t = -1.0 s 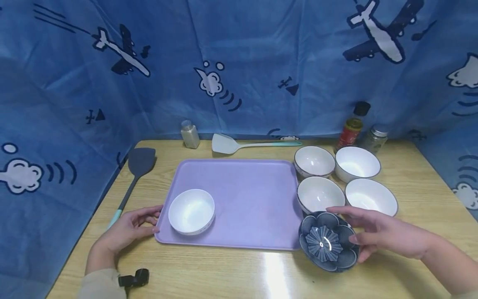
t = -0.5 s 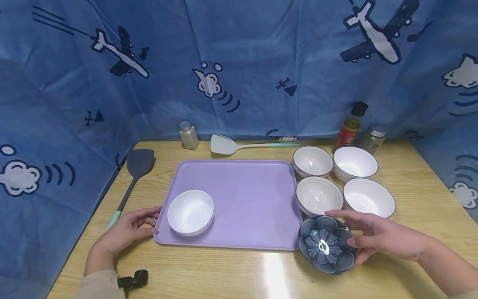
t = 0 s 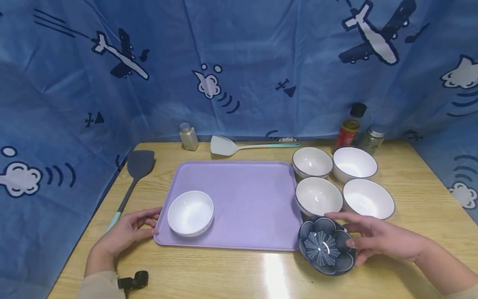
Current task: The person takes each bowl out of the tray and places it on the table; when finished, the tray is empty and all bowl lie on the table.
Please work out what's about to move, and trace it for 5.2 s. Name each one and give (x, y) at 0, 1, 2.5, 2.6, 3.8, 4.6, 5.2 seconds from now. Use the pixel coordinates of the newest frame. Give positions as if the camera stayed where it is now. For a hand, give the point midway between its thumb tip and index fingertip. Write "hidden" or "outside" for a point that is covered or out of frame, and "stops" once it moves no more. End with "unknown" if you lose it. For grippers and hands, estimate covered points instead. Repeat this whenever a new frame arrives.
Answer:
plain white bowl: (190, 213) (190, 213) (190, 213) (190, 213) (204, 216) (254, 221) (321, 224)
right hand: (334, 224) (339, 209) (213, 202) (211, 202) (219, 200) (265, 203) (330, 205)

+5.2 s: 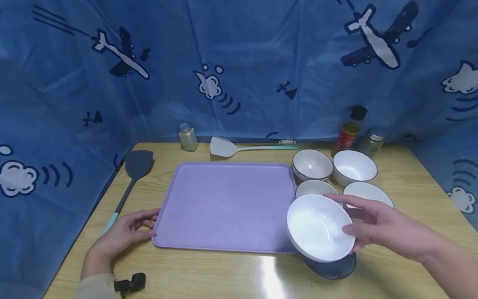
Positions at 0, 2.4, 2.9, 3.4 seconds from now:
plain white bowl: (320, 228) (386, 255) hidden hidden
right hand: (330, 209) (387, 234) unknown

